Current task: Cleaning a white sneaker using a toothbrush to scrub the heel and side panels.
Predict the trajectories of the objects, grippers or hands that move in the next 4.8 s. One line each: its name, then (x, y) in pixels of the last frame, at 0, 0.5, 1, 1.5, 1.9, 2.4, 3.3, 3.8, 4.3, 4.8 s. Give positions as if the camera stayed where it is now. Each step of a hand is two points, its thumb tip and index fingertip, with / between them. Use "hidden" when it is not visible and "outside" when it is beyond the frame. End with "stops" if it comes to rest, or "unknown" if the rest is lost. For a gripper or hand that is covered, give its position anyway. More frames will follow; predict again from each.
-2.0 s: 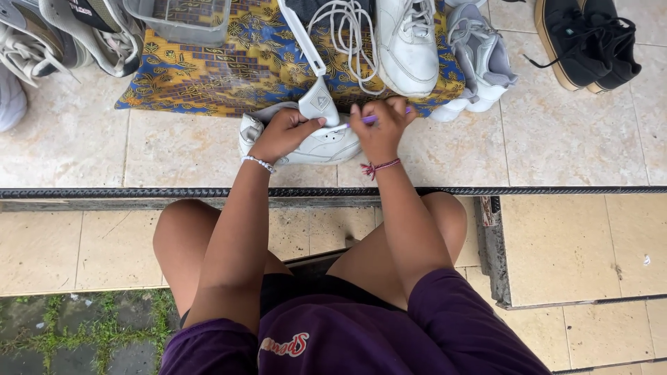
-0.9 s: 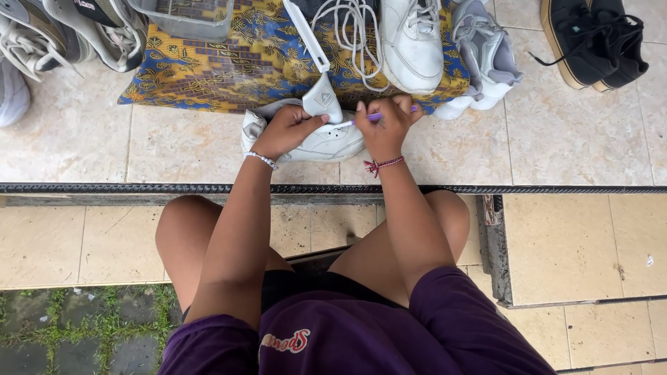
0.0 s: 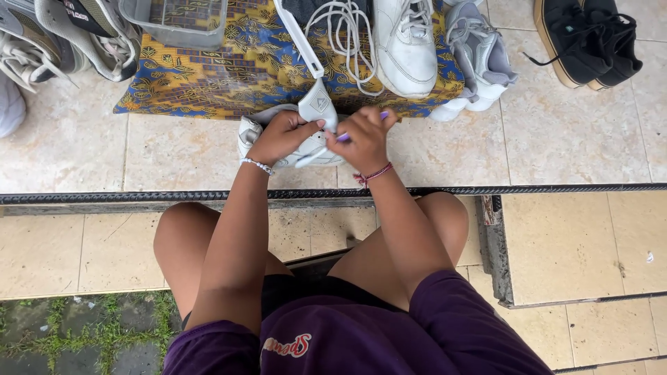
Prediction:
purple and white toothbrush: (343, 138) (376, 117) (352, 133) (356, 133) (347, 138) (365, 123) (351, 135) (364, 130) (359, 130) (341, 132)
left hand: (319, 125)/(319, 139) (318, 123)/(316, 139) (322, 122)/(316, 141) (321, 122)/(318, 139) (322, 123)/(320, 139) (320, 121)/(321, 135) (324, 116)/(319, 137) (307, 147)/(306, 130) (280, 164)/(255, 122) (279, 117)/(256, 104)
right hand: (326, 128)/(341, 136) (367, 100)/(376, 116) (337, 120)/(350, 131) (342, 120)/(353, 132) (343, 119)/(350, 132) (375, 100)/(378, 118) (354, 113)/(364, 132) (367, 109)/(374, 139) (352, 129)/(352, 133) (354, 141)/(339, 120)

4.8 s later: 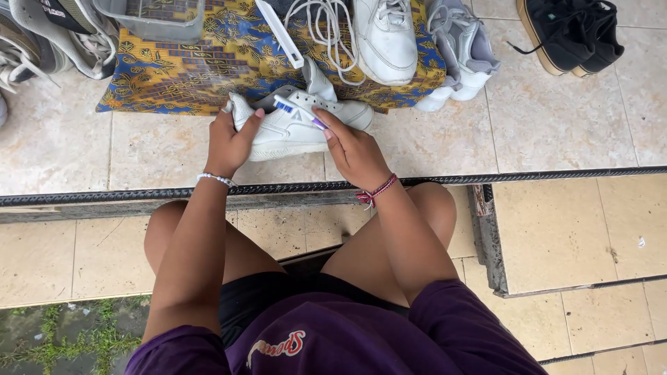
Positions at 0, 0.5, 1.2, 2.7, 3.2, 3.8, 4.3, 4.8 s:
purple and white toothbrush: (320, 124) (336, 119) (337, 121) (369, 124) (338, 122) (316, 116) (322, 108) (331, 112)
left hand: (259, 112)/(237, 100) (251, 103)/(234, 97) (241, 103)/(233, 101) (261, 130)/(240, 110) (280, 119)/(281, 119) (291, 142)/(280, 114) (283, 157)/(289, 146) (288, 154)/(263, 99)
right hand: (333, 132)/(318, 112) (350, 135)/(332, 113) (346, 135)/(327, 113) (373, 129)/(351, 105) (349, 131)/(334, 114) (315, 125)/(321, 128) (316, 115)/(318, 113) (323, 114)/(328, 127)

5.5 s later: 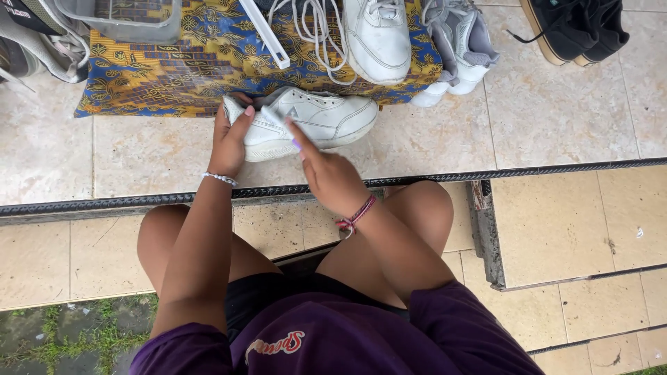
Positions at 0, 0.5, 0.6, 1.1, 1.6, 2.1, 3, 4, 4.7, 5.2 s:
purple and white toothbrush: (296, 144) (295, 156) (313, 140) (288, 156) (291, 159) (319, 143) (314, 158) (336, 152) (323, 164) (268, 172)
left hand: (253, 108)/(253, 104) (249, 106)/(252, 100) (248, 107)/(252, 103) (249, 109)/(252, 107) (249, 110)/(252, 107) (258, 113)/(251, 107) (258, 116)/(255, 110) (254, 115)/(253, 109) (263, 120)/(248, 113) (255, 111)/(250, 113)
right hand: (308, 159)/(293, 121) (303, 170)/(287, 133) (319, 153)/(308, 117) (293, 176)/(282, 134) (293, 172)/(288, 128) (314, 158)/(316, 113) (312, 171)/(315, 126) (339, 169)/(341, 130) (326, 178)/(325, 141) (275, 188)/(268, 152)

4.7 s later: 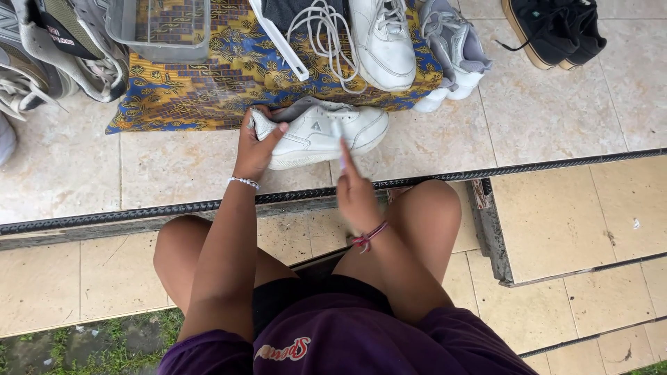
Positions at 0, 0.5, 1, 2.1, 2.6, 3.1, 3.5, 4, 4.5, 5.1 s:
purple and white toothbrush: (343, 162) (293, 172) (306, 169) (322, 166) (320, 168) (315, 168) (358, 153) (374, 146) stops
right hand: (346, 176)/(344, 141) (300, 187)/(292, 153) (309, 180)/(305, 142) (322, 179)/(322, 147) (321, 179)/(318, 150) (315, 178)/(312, 140) (355, 160)/(366, 133) (372, 155)/(384, 131) (376, 152)/(391, 127) (374, 157)/(391, 133)

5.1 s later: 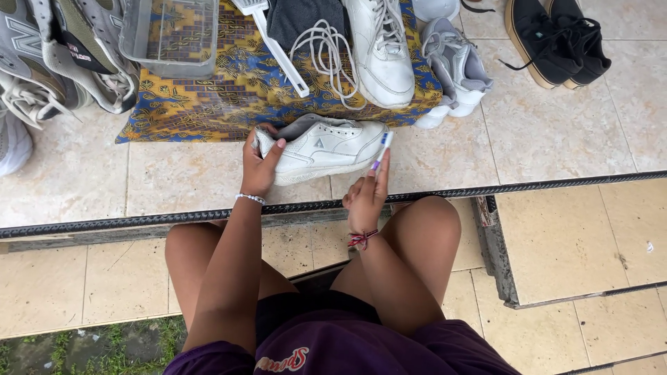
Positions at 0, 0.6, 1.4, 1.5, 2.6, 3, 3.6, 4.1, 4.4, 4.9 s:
purple and white toothbrush: (375, 166) (357, 166) (324, 175) (358, 165) (343, 173) (348, 171) (336, 173) (341, 172) (320, 177) (331, 172)
right hand: (371, 174)/(389, 152) (353, 176)/(365, 150) (326, 187)/(332, 152) (355, 174)/(368, 149) (341, 185)/(352, 159) (344, 180)/(359, 156) (335, 181)/(342, 154) (340, 181)/(353, 156) (320, 187)/(326, 159) (327, 183)/(337, 155)

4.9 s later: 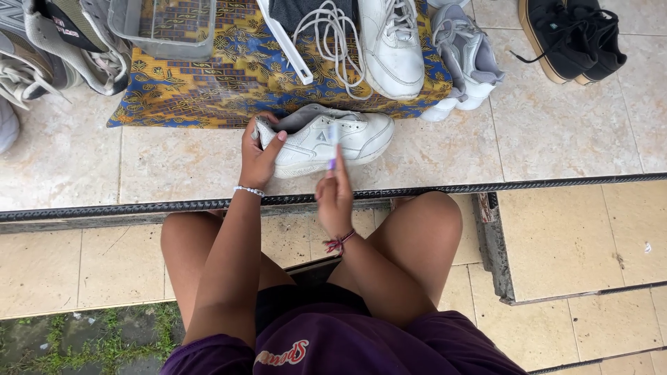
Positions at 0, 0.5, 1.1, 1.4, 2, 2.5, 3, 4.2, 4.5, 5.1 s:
purple and white toothbrush: (332, 164) (305, 179) (332, 167) (333, 170) (322, 167) (318, 172) (323, 173) (320, 171) (313, 173) (284, 169)
left hand: (284, 130)/(276, 124) (282, 127)/(276, 121) (283, 129)/(276, 122) (283, 128)/(277, 122) (283, 128)/(276, 122) (283, 129)/(276, 123) (283, 129)/(277, 122) (277, 122)/(274, 119) (279, 124)/(277, 122) (259, 118)/(279, 119)
right hand: (329, 175)/(340, 146) (307, 192)/(308, 163) (328, 178)/(339, 149) (330, 179)/(339, 149) (326, 178)/(327, 147) (319, 182)/(316, 152) (323, 183)/(325, 153) (320, 184)/(321, 152) (311, 186)/(317, 150) (287, 184)/(284, 150)

